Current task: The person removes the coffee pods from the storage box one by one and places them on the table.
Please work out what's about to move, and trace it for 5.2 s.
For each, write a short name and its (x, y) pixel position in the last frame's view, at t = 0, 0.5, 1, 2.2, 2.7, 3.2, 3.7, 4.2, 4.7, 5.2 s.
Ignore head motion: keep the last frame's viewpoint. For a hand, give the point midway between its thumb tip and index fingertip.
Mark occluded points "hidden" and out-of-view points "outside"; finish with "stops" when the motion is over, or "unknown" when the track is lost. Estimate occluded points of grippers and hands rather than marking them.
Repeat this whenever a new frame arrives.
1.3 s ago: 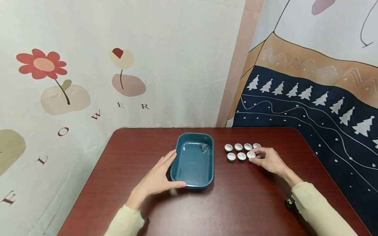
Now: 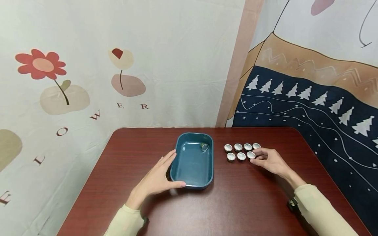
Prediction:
right hand: (246, 157) (250, 154) (244, 148) (210, 144) (202, 145) (197, 147) (192, 148) (193, 148) (195, 148) (195, 152)

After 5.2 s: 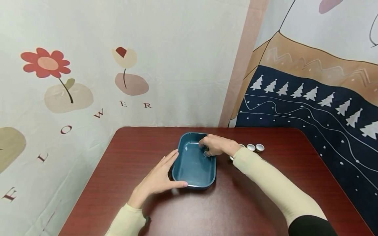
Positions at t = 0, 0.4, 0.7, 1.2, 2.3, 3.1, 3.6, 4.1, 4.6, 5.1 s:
coffee pod with white lid: (206, 152) (206, 153) (205, 153) (203, 151) (209, 144) (224, 144) (236, 144) (248, 146) (256, 149) (261, 150)
right hand: (197, 152) (198, 154) (197, 155) (195, 151) (202, 146) (217, 147) (229, 146) (241, 148) (249, 151) (254, 151)

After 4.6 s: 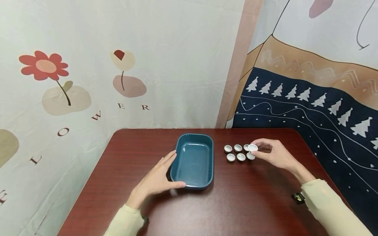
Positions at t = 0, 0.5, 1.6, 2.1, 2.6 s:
coffee pod with white lid: (253, 148) (257, 149) (260, 153) stops
right hand: (246, 150) (250, 151) (253, 154) stops

